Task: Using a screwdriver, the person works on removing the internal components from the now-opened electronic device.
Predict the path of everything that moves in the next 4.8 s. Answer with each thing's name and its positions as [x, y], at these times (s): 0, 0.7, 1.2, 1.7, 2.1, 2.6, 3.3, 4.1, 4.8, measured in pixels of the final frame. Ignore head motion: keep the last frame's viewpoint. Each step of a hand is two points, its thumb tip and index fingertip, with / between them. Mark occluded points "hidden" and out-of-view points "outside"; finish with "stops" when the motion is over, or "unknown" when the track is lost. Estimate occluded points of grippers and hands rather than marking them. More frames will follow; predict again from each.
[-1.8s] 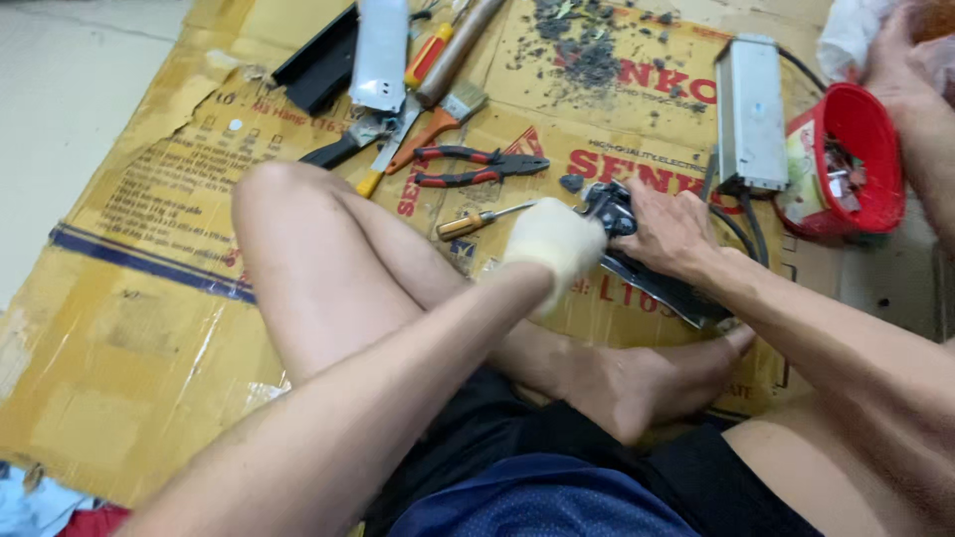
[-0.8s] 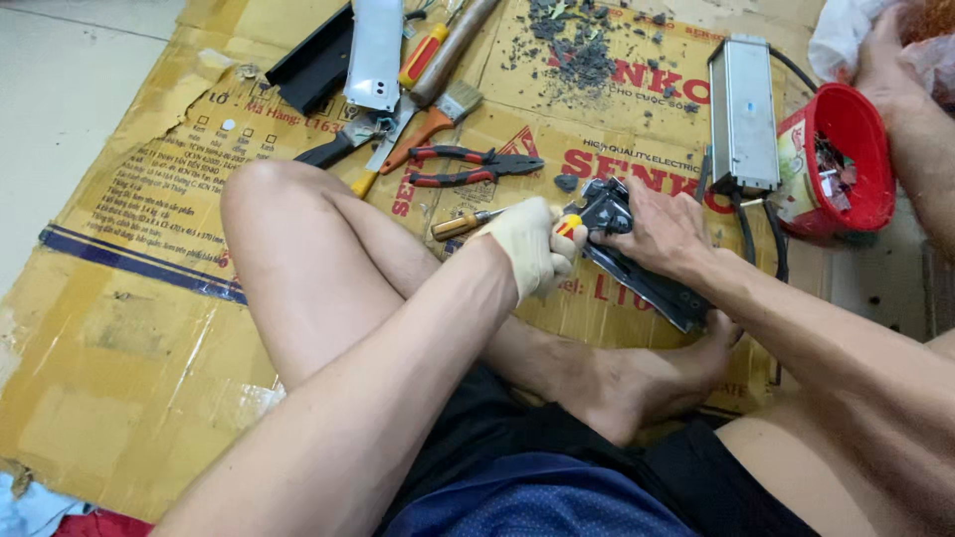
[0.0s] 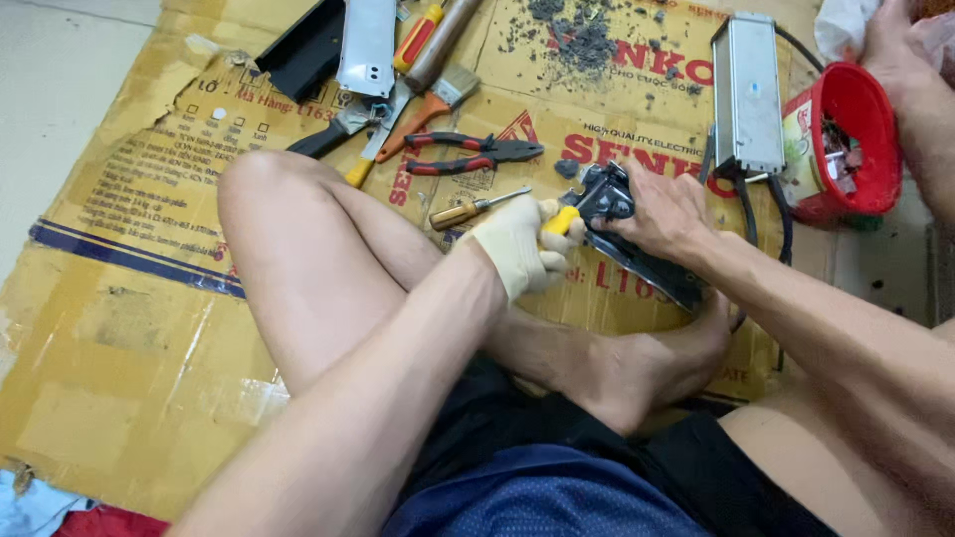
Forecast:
left hand: [560, 211]/[575, 220] [585, 222]/[578, 229] [577, 221]/[566, 211] [545, 204]/[562, 220] [552, 217]/[540, 210] [541, 210]/[539, 220] [553, 205]/[568, 214] [570, 214]/[576, 218] [557, 219]/[565, 227]

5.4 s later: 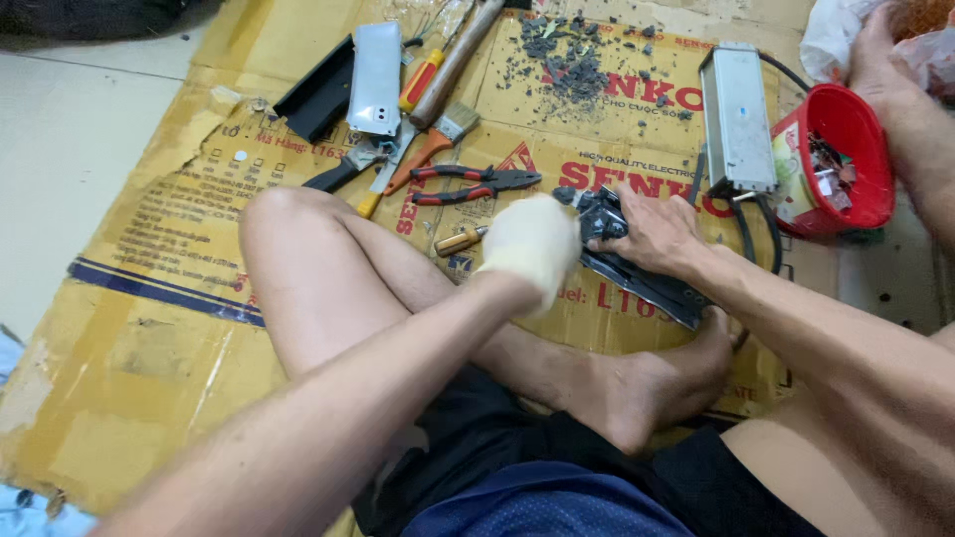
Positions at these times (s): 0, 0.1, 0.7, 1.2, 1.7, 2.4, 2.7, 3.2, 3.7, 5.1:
yellow and red screwdriver: [569, 229] [570, 225] [561, 221] [554, 216] [490, 210] [508, 210] [519, 205] [525, 214] [495, 197] [515, 212]
left hand: [560, 235]/[558, 240] [556, 227]/[556, 233] [560, 212]/[555, 220] [543, 218]/[530, 231] [491, 210]/[482, 210] [499, 230]/[480, 220] [503, 228]/[482, 219] [504, 236]/[483, 226] [482, 219]/[462, 200] [509, 230]/[488, 222]
right hand: [592, 250]/[618, 214] [590, 249]/[617, 212] [589, 252]/[616, 213] [590, 252]/[618, 210] [594, 234]/[621, 182] [538, 275]/[543, 269] [789, 124]/[769, 145] [835, 156]/[803, 159] [589, 258]/[624, 193] [593, 250]/[618, 213]

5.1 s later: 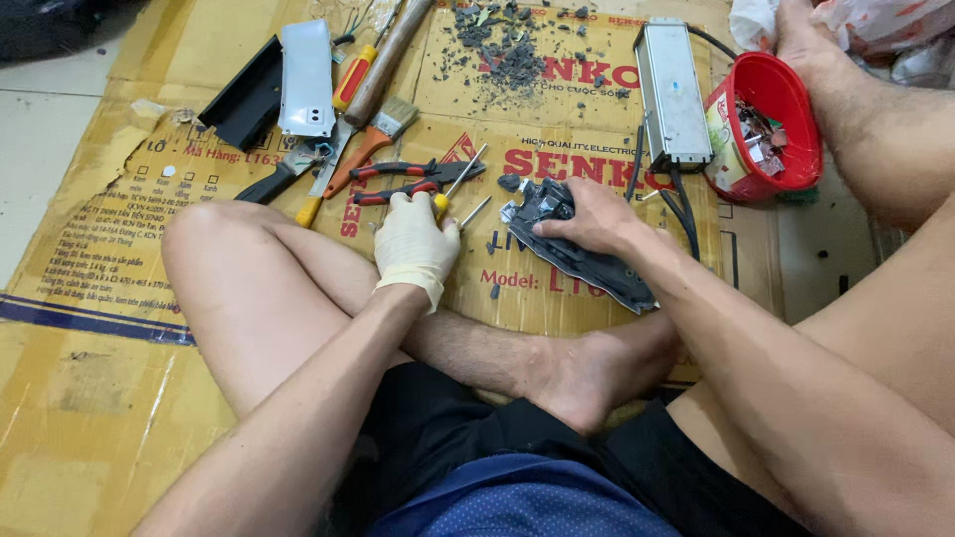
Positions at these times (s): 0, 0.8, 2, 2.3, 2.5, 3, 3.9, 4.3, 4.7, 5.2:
small wooden-handled screwdriver: [461, 225] [461, 225] [505, 221] [510, 224] [514, 222] hidden hidden hidden [524, 204] hidden
left hand: [452, 221]/[431, 215] [442, 217]/[428, 217] [502, 219]/[500, 224] [502, 228]/[497, 233] [504, 232]/[502, 236] [509, 236]/[504, 235] [558, 246]/[555, 249] [547, 259]/[538, 252] [513, 235]/[499, 223] [511, 220]/[509, 203]
right hand: [540, 233]/[563, 193] [534, 240]/[569, 194] [542, 245]/[570, 195] [538, 255]/[562, 203] [534, 257]/[561, 206] [533, 257]/[560, 209] [566, 230]/[564, 202] [554, 242]/[564, 198] [534, 248]/[573, 200] [529, 245]/[569, 208]

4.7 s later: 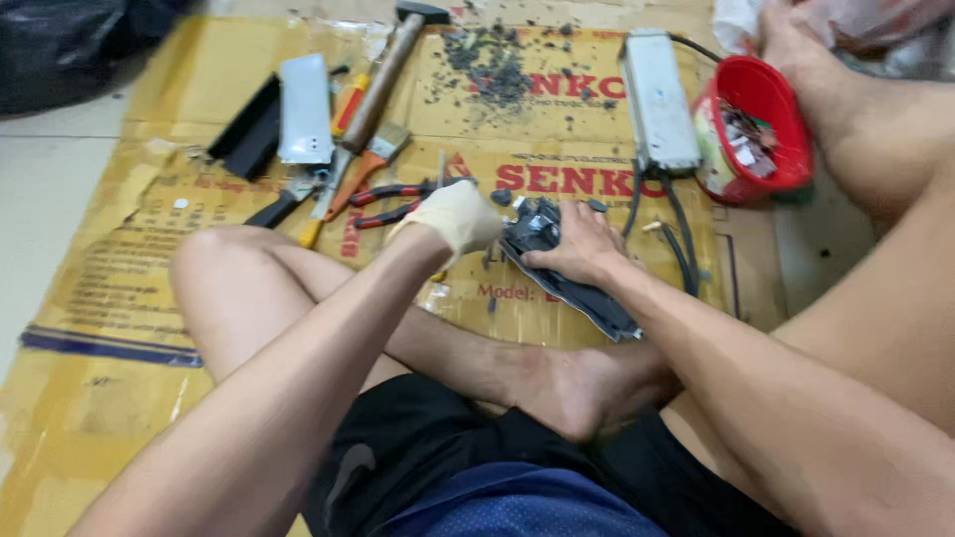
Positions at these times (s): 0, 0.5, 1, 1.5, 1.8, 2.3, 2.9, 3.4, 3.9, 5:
small wooden-handled screwdriver: [504, 221] hidden hidden hidden hidden hidden [487, 234] hidden hidden [468, 241]
opened dark gray electronic device with cables: [576, 272] [568, 272] [573, 281] [571, 275] [563, 272] [563, 274] [564, 274] [564, 279] [556, 270] [551, 268]
left hand: [501, 250]/[488, 239] [496, 236]/[496, 220] [545, 225]/[538, 227] [530, 272]/[519, 258] [495, 264]/[495, 265] [498, 282]/[495, 285] [481, 244]/[483, 250] [519, 232]/[515, 236] [514, 280]/[502, 245] [460, 240]/[467, 239]
right hand: [521, 262]/[558, 213] [516, 260]/[555, 220] [536, 245]/[552, 218] [543, 243]/[548, 206] [508, 234]/[510, 217] [504, 231]/[513, 218] [515, 233]/[526, 196] [521, 221]/[519, 212] [516, 228]/[523, 211] [509, 265]/[545, 212]

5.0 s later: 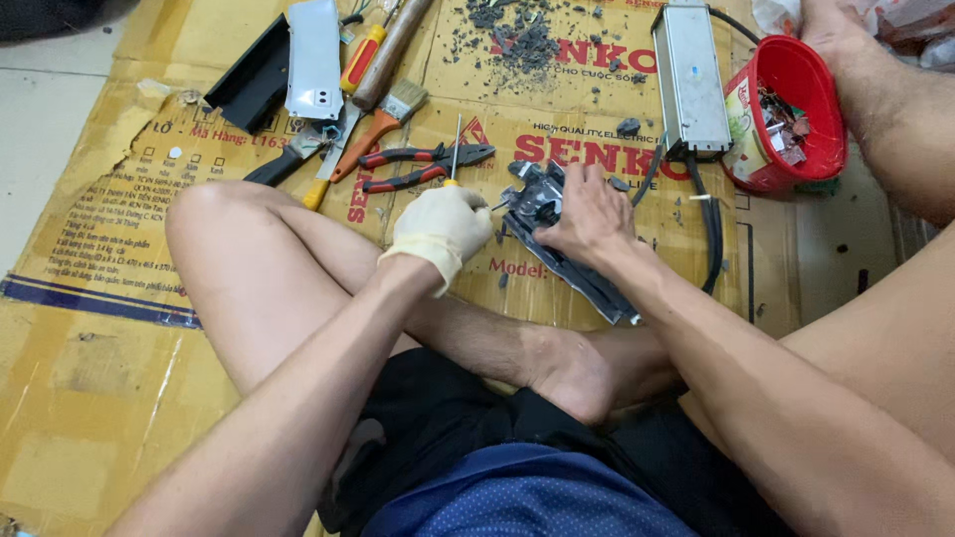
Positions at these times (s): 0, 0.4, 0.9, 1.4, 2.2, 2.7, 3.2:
small wooden-handled screwdriver: [491, 210] [482, 221] hidden hidden [451, 189] [462, 194] [467, 207]
opened dark gray electronic device with cables: [575, 246] [567, 243] [585, 237] [586, 246] [574, 173] [575, 187] [586, 180]
left hand: [483, 209]/[490, 209] [479, 218]/[484, 222] [510, 203]/[505, 210] [545, 234]/[539, 235] [455, 200]/[460, 198] [457, 203]/[466, 202] [466, 208]/[470, 209]
right hand: [531, 239]/[572, 186] [529, 246]/[557, 191] [536, 239]/[546, 184] [551, 228]/[564, 189] [541, 264]/[518, 215] [611, 140]/[686, 163] [548, 197]/[626, 138]

